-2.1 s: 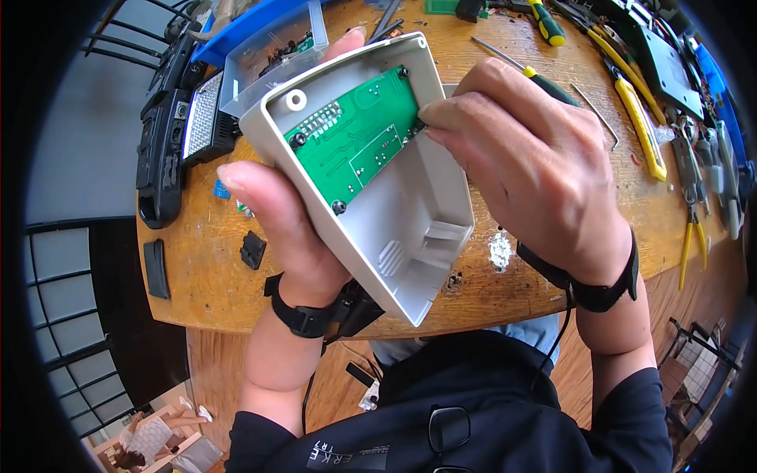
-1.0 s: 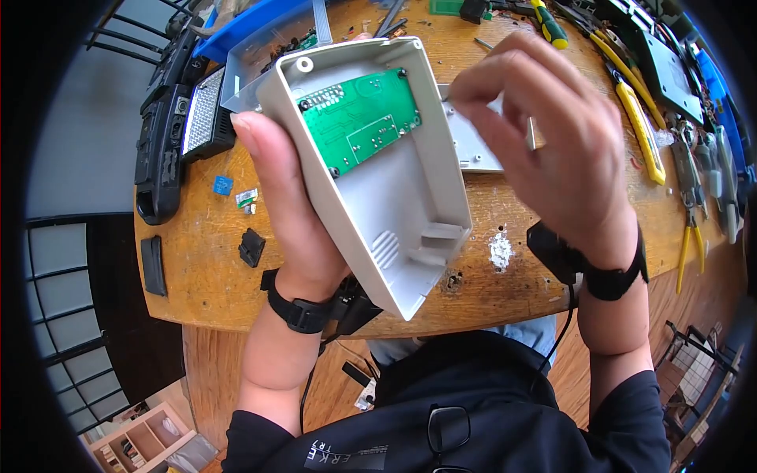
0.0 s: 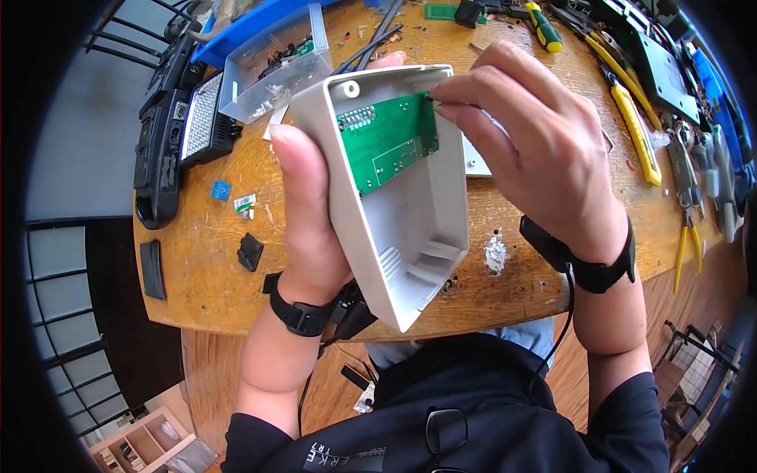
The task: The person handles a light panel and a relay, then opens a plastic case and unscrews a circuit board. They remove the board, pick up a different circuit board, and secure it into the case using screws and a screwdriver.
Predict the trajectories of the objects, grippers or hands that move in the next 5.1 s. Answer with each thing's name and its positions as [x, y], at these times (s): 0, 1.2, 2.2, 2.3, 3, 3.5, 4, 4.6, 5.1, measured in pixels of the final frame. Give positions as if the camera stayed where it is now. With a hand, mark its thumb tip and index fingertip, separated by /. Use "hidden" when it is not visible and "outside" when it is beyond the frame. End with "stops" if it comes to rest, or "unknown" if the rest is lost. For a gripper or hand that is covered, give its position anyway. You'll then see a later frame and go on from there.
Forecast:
light grey plastic case with green circuit board: [390, 187] [391, 191] [357, 158] [349, 149] [350, 146] [341, 139] [360, 147] [397, 183] [428, 199]
small black screw: [429, 97] [434, 104] [445, 130] [448, 124] [457, 102] hidden hidden hidden hidden
small black screw: [342, 123] [342, 123] [342, 123] [342, 123] [342, 123] [342, 123] [342, 123] [390, 118] [427, 116]
left hand: [223, 134]/[381, 56] [269, 120]/[397, 70] [290, 112]/[400, 123] [290, 131]/[391, 116] [258, 83]/[396, 70] [236, 87]/[376, 55] [256, 90]/[394, 67] [275, 130]/[401, 105] [317, 146]/[436, 117]
right hand: [456, 106]/[453, 94] [465, 120]/[454, 101] [472, 142]/[469, 130] [470, 133]/[468, 124] [479, 109]/[481, 101] [492, 98]/[496, 93] [497, 67]/[495, 61] [451, 120]/[446, 101] [454, 121]/[456, 99]

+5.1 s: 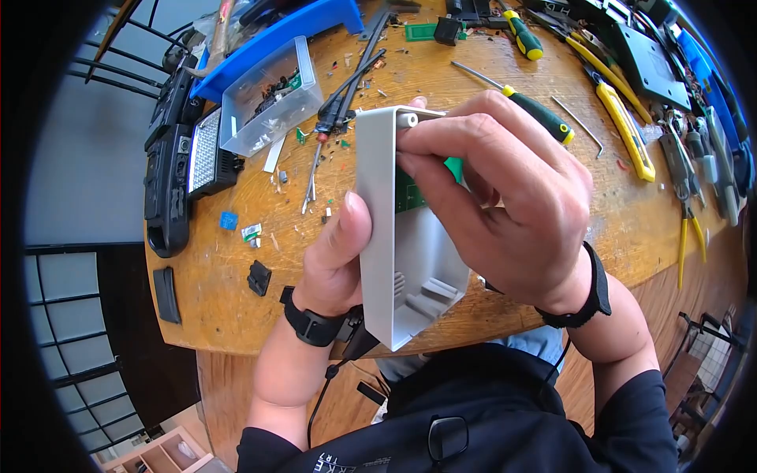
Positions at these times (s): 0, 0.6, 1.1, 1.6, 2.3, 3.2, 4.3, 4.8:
light grey plastic case with green circuit board: [406, 227] [385, 238] [377, 216] [393, 212] [396, 189] [402, 220] [375, 217] [411, 220]
small black screw: [399, 151] [408, 146] [359, 128] [359, 128] [359, 128] [359, 128] [359, 128] [416, 132]
left hand: [301, 191]/[412, 147] [317, 161]/[426, 165] [276, 160]/[396, 140] [293, 196]/[402, 110] [405, 236]/[359, 96] [359, 201]/[394, 112] [317, 144]/[407, 147] [344, 170]/[422, 148]
right hand: [421, 155]/[416, 137] [443, 184]/[423, 145] [433, 152]/[424, 135] [412, 171]/[418, 150] [420, 177]/[415, 154] [429, 152]/[430, 137] [438, 140]/[433, 123] [424, 142]/[429, 124]

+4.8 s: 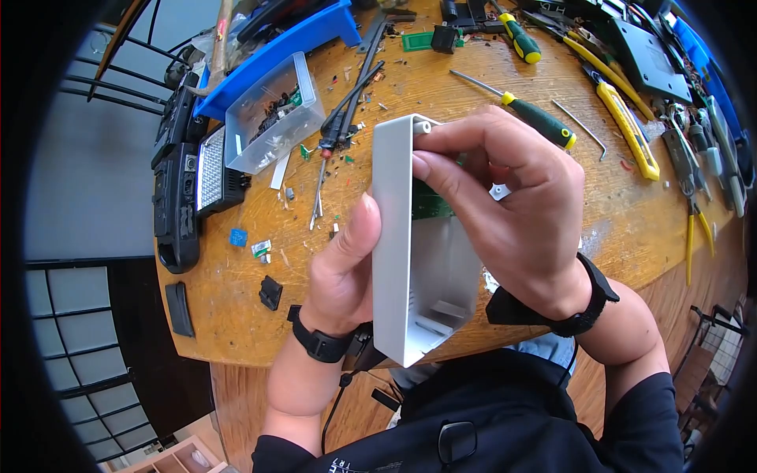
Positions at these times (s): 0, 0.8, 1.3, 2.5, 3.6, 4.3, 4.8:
light grey plastic case with green circuit board: [414, 239] [418, 224] [418, 226] [382, 259] [416, 240] [392, 249] [386, 244]
left hand: [346, 195]/[422, 165] [388, 222]/[392, 127] [396, 233]/[388, 125] [347, 193]/[405, 174] [361, 192]/[417, 155] [330, 176]/[414, 178] [314, 167]/[409, 175]
right hand: [423, 161]/[427, 143] [426, 161]/[421, 165] [428, 161]/[422, 159] [452, 175]/[444, 154] [433, 161]/[433, 149] [438, 155]/[432, 142] [433, 155]/[427, 139]

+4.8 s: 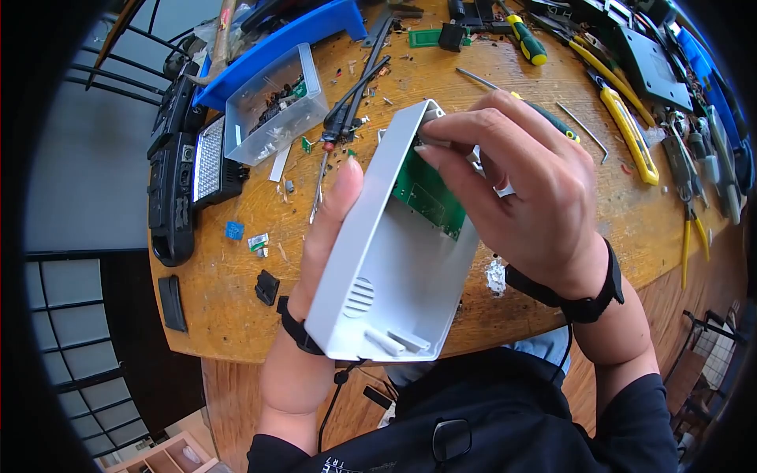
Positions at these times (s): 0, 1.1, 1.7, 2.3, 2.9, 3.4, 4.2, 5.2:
light grey plastic case with green circuit board: [394, 239] [428, 226] [423, 227] [389, 244] [376, 217] [361, 202] [406, 224] [398, 222]
small black screw: [418, 142] hidden hidden [427, 153] [458, 99] hidden hidden hidden
left hand: [323, 157]/[418, 169] [403, 227]/[410, 132] [405, 219]/[407, 126] [341, 169]/[399, 178] [306, 150]/[372, 156] [281, 151]/[348, 137] [324, 185]/[407, 145] [304, 174]/[400, 159]
right hand: [445, 150]/[442, 133] [460, 144]/[454, 163] [445, 158]/[436, 161] [460, 162]/[449, 147] [480, 110]/[477, 94] [484, 112]/[483, 102] [424, 205]/[416, 188] [410, 210]/[418, 195]

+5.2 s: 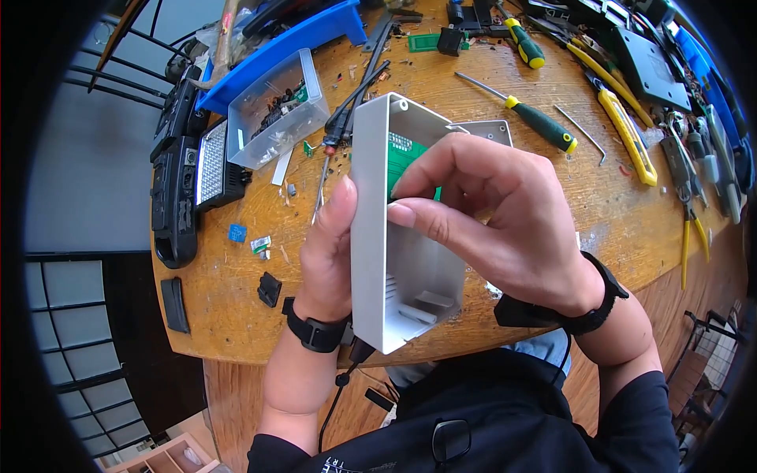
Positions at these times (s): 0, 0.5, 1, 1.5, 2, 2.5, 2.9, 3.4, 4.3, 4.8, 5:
light grey plastic case with green circuit board: [396, 225] [404, 215] [401, 230] [383, 242] [405, 221] [409, 219] [395, 238] [383, 250] [396, 215] [388, 214] [385, 211]
left hand: [305, 179]/[398, 163] [361, 197]/[392, 133] [350, 181]/[413, 148] [321, 167]/[417, 169] [340, 167]/[406, 144] [355, 178]/[396, 135] [344, 159]/[429, 151] [353, 158]/[419, 166] [313, 170]/[395, 152] [317, 194]/[374, 141] [325, 214]/[372, 133]
right hand: [407, 213]/[415, 198] [410, 208]/[413, 203] [419, 202]/[427, 188] [417, 200]/[417, 185] [409, 199]/[418, 185] [414, 199]/[418, 192] [419, 191]/[421, 177] [428, 183]/[423, 174] [411, 186]/[412, 176] [407, 217]/[404, 220] [404, 225]/[401, 237]

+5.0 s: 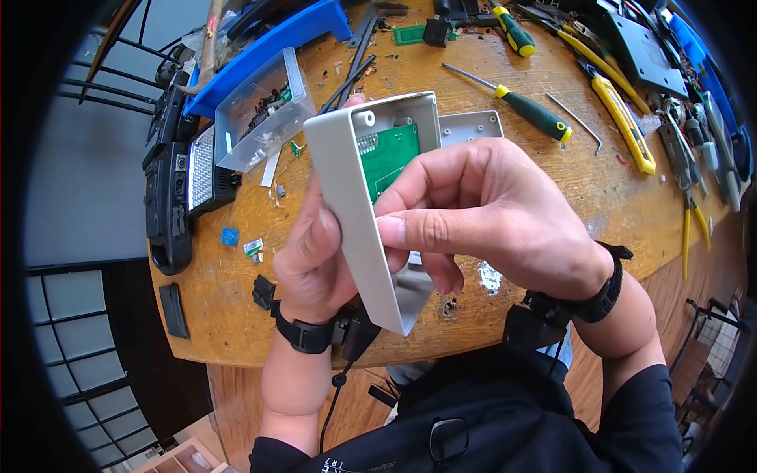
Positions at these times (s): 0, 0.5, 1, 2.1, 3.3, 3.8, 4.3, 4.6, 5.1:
light grey plastic case with green circuit board: [369, 210] [376, 198] [395, 199] [389, 218] [398, 207] [398, 223] [381, 244] [386, 229] [366, 200]
left hand: [303, 218]/[354, 130] [349, 242]/[348, 107] [363, 240]/[345, 106] [331, 189]/[374, 125] [341, 176]/[390, 138] [329, 180]/[395, 143] [310, 172]/[419, 163] [310, 163]/[386, 161] [262, 156]/[389, 129]
right hand: [384, 226]/[383, 238] [400, 229]/[401, 253] [401, 230]/[397, 237] [426, 205]/[419, 202] [399, 185]/[407, 187] [403, 190]/[404, 175] [409, 182]/[398, 170] [468, 81]/[467, 68] [538, 122]/[553, 105]

